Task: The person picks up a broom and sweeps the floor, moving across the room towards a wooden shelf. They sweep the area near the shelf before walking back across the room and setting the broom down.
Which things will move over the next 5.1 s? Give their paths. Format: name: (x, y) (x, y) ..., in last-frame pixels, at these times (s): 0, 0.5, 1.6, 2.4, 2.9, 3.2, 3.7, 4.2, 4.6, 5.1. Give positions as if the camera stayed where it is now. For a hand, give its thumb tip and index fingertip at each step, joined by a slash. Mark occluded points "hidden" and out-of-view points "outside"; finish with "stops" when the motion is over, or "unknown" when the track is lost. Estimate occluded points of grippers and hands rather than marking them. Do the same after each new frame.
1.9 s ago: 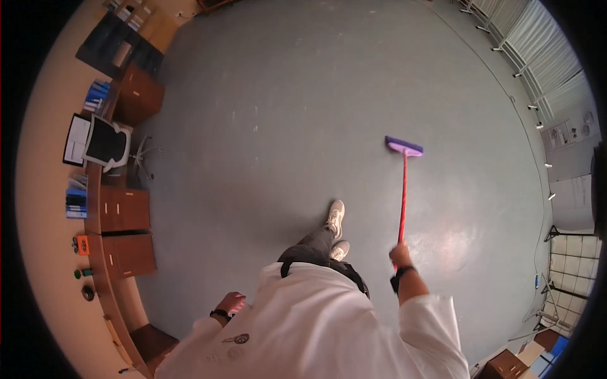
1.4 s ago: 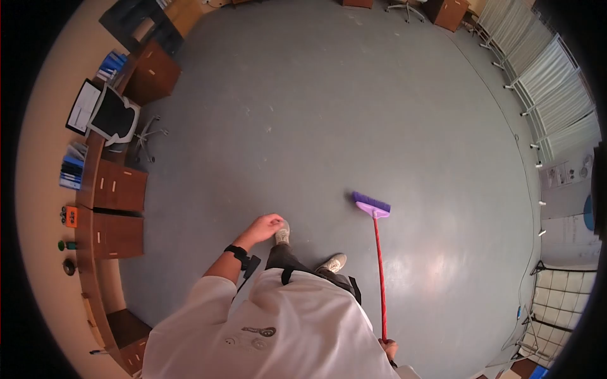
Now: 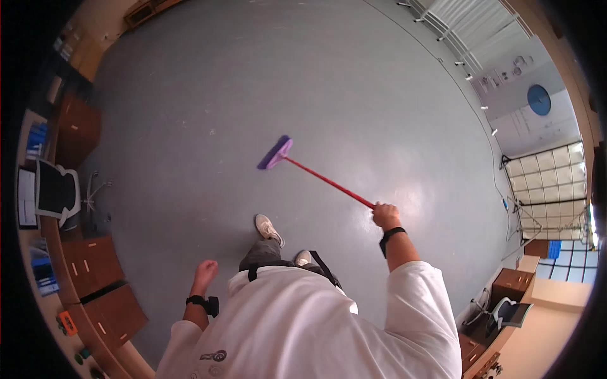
purple broom with red handle: (320, 176) (373, 231) (241, 230) (222, 151) (151, 162) (160, 206) (238, 287) (250, 243) (270, 275) (267, 325)
left hand: (216, 264)/(217, 265) (240, 301)/(239, 302) (193, 344)/(196, 345) (154, 318)/(157, 317) (152, 326)/(156, 326) (147, 322)/(151, 322) (128, 287)/(131, 286) (176, 356)/(179, 356) (183, 363)/(187, 363) (177, 357)/(178, 353)
right hand: (374, 213)/(379, 210) (376, 281)/(379, 285) (275, 272)/(286, 272) (220, 186)/(226, 196) (170, 191)/(174, 189) (193, 243)/(202, 240) (275, 345)/(287, 352) (269, 283)/(275, 291) (283, 325)/(289, 321) (305, 373)/(315, 374)

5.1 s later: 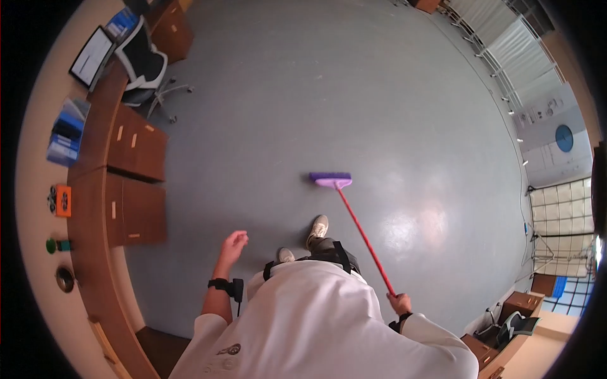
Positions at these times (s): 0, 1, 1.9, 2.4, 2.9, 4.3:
purple broom with red handle: (360, 229) (368, 264) (359, 249) (325, 284) (355, 335) (329, 318)
left hand: (244, 239)/(245, 236) (252, 293)/(253, 292) (269, 346)/(269, 345) (250, 365)/(251, 364) (246, 345)/(248, 343) (237, 350)/(238, 348)
right hand: (388, 294)/(395, 299) (386, 316)/(390, 319) (378, 288)/(381, 291) (360, 323)/(364, 321) (389, 372)/(396, 375) (368, 360)/(374, 361)

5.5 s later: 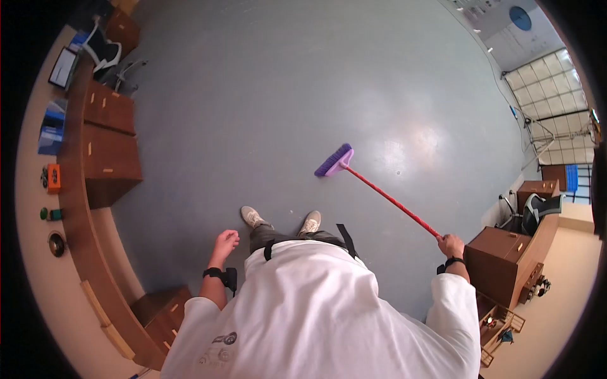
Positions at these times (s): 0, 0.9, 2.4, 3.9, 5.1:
purple broom with red handle: (385, 195) (401, 187) (305, 206) (250, 291) (278, 363)
left hand: (235, 234)/(237, 234) (211, 209)/(212, 208) (163, 255)/(165, 255) (153, 251)/(154, 249) (205, 298)/(204, 293)
right hand: (438, 237)/(443, 241) (375, 214)/(374, 218) (312, 257)/(315, 257) (249, 325)/(251, 323) (246, 376)/(244, 375)

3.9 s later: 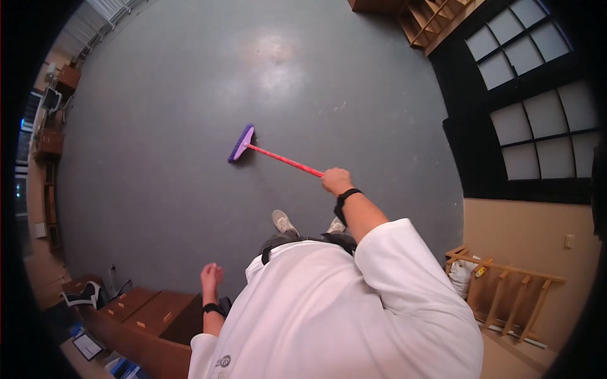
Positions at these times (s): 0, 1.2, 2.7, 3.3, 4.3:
purple broom with red handle: (281, 158) (415, 180) (436, 215) (477, 303) (381, 239)
left hand: (216, 265)/(218, 265) (284, 224)/(282, 226) (355, 157)/(350, 158) (420, 184)/(416, 183) (477, 174)/(474, 172)
right hand: (331, 179)/(333, 180) (431, 232)/(430, 236) (433, 265)/(431, 270) (459, 338)/(458, 343) (364, 230)/(354, 228)

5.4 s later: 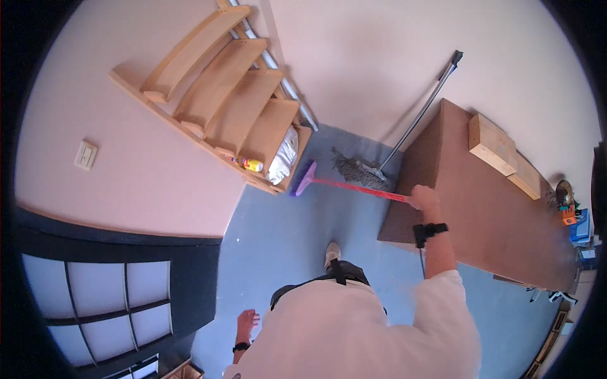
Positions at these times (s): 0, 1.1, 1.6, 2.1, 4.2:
purple broom with red handle: (354, 188) (341, 89) (340, 113) (340, 113) hidden
left hand: (254, 314)/(255, 313) (240, 235)/(244, 237) unknown
right hand: (408, 198)/(416, 198) (364, 59)/(367, 62) unknown

